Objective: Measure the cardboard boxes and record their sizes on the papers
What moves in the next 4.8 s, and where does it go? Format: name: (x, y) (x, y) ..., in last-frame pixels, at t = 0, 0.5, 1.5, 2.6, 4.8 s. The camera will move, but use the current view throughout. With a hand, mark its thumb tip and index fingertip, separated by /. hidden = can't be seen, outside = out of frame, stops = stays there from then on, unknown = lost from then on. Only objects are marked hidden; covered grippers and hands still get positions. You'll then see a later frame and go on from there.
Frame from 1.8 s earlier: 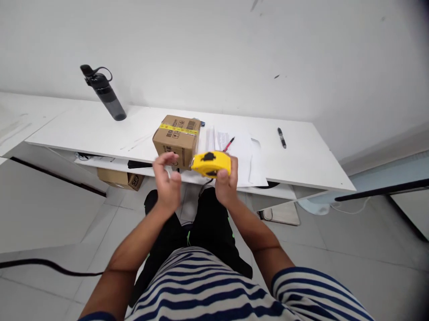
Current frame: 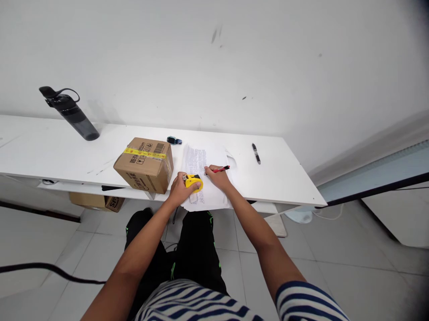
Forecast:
small cardboard box with yellow tape: (145, 165) (145, 165) (145, 165) (145, 165) (157, 175)
yellow tape measure: (194, 183) (192, 183) (193, 182) (157, 174) (123, 159)
right hand: (206, 167)/(210, 175) (207, 167)/(212, 175) (209, 167)/(215, 175) (154, 189)/(161, 170) (122, 167)/(132, 154)

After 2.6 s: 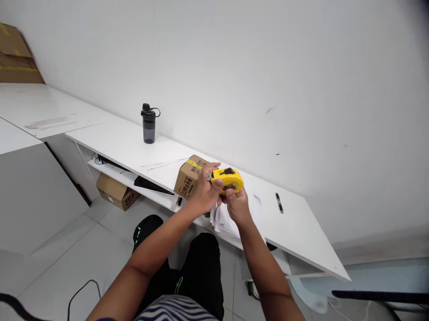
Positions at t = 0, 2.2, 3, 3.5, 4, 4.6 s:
small cardboard box with yellow tape: (190, 177) (199, 184) (197, 184) (199, 178) (200, 178) (195, 180)
yellow tape measure: (227, 180) (194, 162) (193, 155) (225, 169) (232, 176) (204, 159)
right hand: (227, 189)/(224, 179) (193, 167)/(199, 161) (192, 157)/(198, 152) (224, 175)/(227, 166) (233, 182)/(235, 173) (207, 167)/(209, 157)

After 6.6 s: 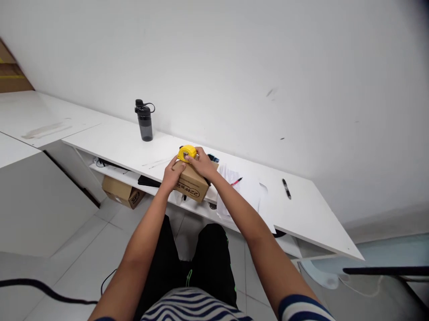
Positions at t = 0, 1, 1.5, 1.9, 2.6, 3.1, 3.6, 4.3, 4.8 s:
small cardboard box with yellow tape: (194, 181) (196, 176) (197, 170) (195, 172) (191, 162) stops
yellow tape measure: (187, 153) (189, 151) (230, 165) (198, 153) (230, 197) (231, 187) stops
red and black pen: (236, 182) (236, 182) (236, 182) (236, 182) (236, 182) (236, 179) (258, 191) stops
left hand: (185, 163)/(180, 155) (185, 158)/(182, 153) (185, 158)/(182, 153) (185, 159)/(182, 153) (238, 202)/(228, 192) (238, 189)/(229, 187) (236, 190)/(227, 187) stops
right hand: (188, 156)/(192, 151) (186, 155)/(189, 142) (228, 170)/(230, 157) (197, 159)/(199, 144) (243, 204)/(232, 187) (245, 180)/(241, 177) (252, 180)/(245, 186) (246, 184)/(250, 192) (246, 185)/(250, 193)

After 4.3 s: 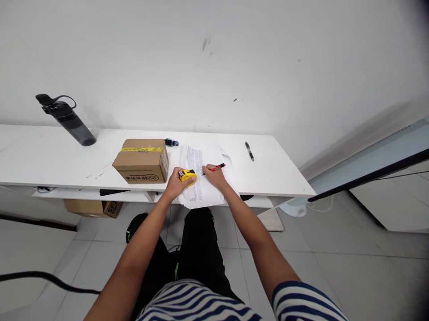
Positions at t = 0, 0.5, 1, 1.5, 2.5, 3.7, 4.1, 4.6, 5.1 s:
small cardboard box with yellow tape: (141, 160) (141, 160) (141, 160) (141, 160) (141, 160) (151, 172) stops
yellow tape measure: (188, 176) (187, 176) (187, 176) (188, 177) (187, 176) (118, 152) (137, 151) (172, 154) (142, 153)
red and black pen: (215, 168) (216, 167) (216, 167) (218, 167) (218, 166) hidden (201, 172) stops
left hand: (194, 179)/(185, 173) (194, 179)/(183, 173) (193, 178)/(182, 174) (193, 178)/(182, 174) (192, 178)/(181, 174) (120, 166)/(113, 158) (122, 167)/(122, 158) stops
right hand: (203, 167)/(209, 174) (204, 167)/(210, 174) (205, 167)/(211, 174) (206, 166)/(211, 173) (206, 167)/(210, 174) (117, 158)/(126, 149) (136, 160)/(146, 151) (172, 163)/(177, 155) (140, 162)/(147, 150)

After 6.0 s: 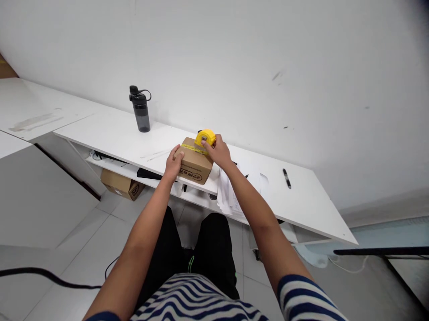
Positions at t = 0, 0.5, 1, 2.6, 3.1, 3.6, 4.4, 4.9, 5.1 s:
small cardboard box with yellow tape: (196, 163) (197, 167) (198, 167) (210, 160) (206, 164) (194, 159) (195, 162) (195, 158) (195, 158)
yellow tape measure: (205, 138) (198, 136) (210, 150) (220, 200) (238, 183) (207, 136) (187, 137) (222, 145) (226, 145)
left hand: (182, 152)/(179, 146) (189, 143)/(184, 133) (193, 148)/(195, 143) (210, 197)/(206, 193) (214, 171)/(207, 147) (185, 169)/(174, 152) (185, 147)/(178, 138) stops
right hand: (202, 141)/(209, 141) (195, 138)/(203, 137) (206, 154)/(215, 151) (218, 206)/(220, 201) (235, 182)/(237, 182) (201, 140)/(208, 136) (182, 142)/(188, 133) (217, 152)/(222, 144) (222, 153)/(229, 145)

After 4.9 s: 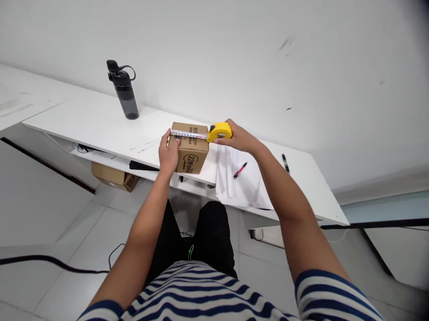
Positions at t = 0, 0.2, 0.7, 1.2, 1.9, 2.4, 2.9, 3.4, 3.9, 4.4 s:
small cardboard box with yellow tape: (190, 149) (190, 148) (191, 156) (184, 142) stops
yellow tape measure: (220, 133) (224, 133) (175, 127) (219, 174) (229, 175) stops
red and black pen: (240, 169) (240, 169) (240, 169) (240, 169) (276, 164) (262, 169) stops
left hand: (176, 140)/(171, 130) (177, 138)/(171, 129) (176, 138)/(172, 131) (217, 185)/(207, 162) (232, 171)/(226, 168) stops
right hand: (214, 142)/(220, 132) (220, 142)/(227, 133) (171, 135)/(179, 124) (222, 187)/(221, 166) (261, 153)/(254, 161) (247, 165)/(253, 173) stops

